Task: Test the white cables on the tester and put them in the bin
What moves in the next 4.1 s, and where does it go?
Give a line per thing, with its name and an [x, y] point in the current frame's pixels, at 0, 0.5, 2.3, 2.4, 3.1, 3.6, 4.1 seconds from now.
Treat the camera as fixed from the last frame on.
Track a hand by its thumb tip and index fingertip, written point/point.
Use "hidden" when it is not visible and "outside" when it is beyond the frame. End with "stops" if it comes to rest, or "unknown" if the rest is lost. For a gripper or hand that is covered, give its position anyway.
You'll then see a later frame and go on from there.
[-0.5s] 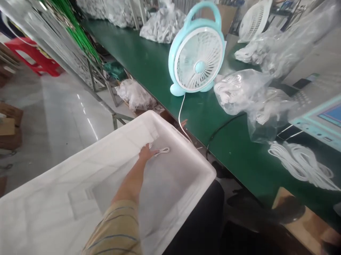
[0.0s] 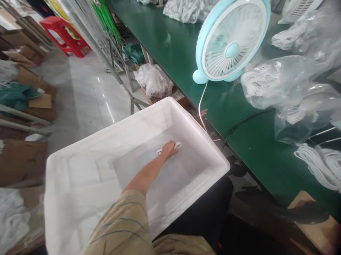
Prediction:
coiled white cable: [170, 148] [216, 199] outside outside outside outside outside
coiled white cable: [170, 154] [219, 246] outside outside outside stops
left hand: [177, 148]/[174, 145] [241, 215]/[229, 181] outside outside outside outside outside/[288, 251]

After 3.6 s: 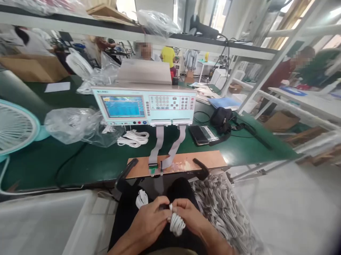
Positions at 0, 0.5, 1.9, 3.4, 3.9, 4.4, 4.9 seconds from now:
coiled white cable: [177, 223] [158, 190] [157, 191] [228, 239] hidden hidden hidden
coiled white cable: [142, 199] [142, 199] hidden [174, 230] [189, 225] [165, 225] [158, 192]
left hand: [163, 215]/[170, 215] [155, 183]/[156, 188] [153, 174]/[155, 183] [182, 220]/[175, 207] [185, 241]/[183, 217] [165, 222]/[163, 222] [157, 182]/[157, 185]
right hand: [173, 209]/[173, 213] [162, 180]/[162, 185] [160, 176]/[159, 178] [229, 245]/[227, 230] [192, 220]/[186, 214] [172, 222]/[169, 221] [162, 182]/[162, 186]

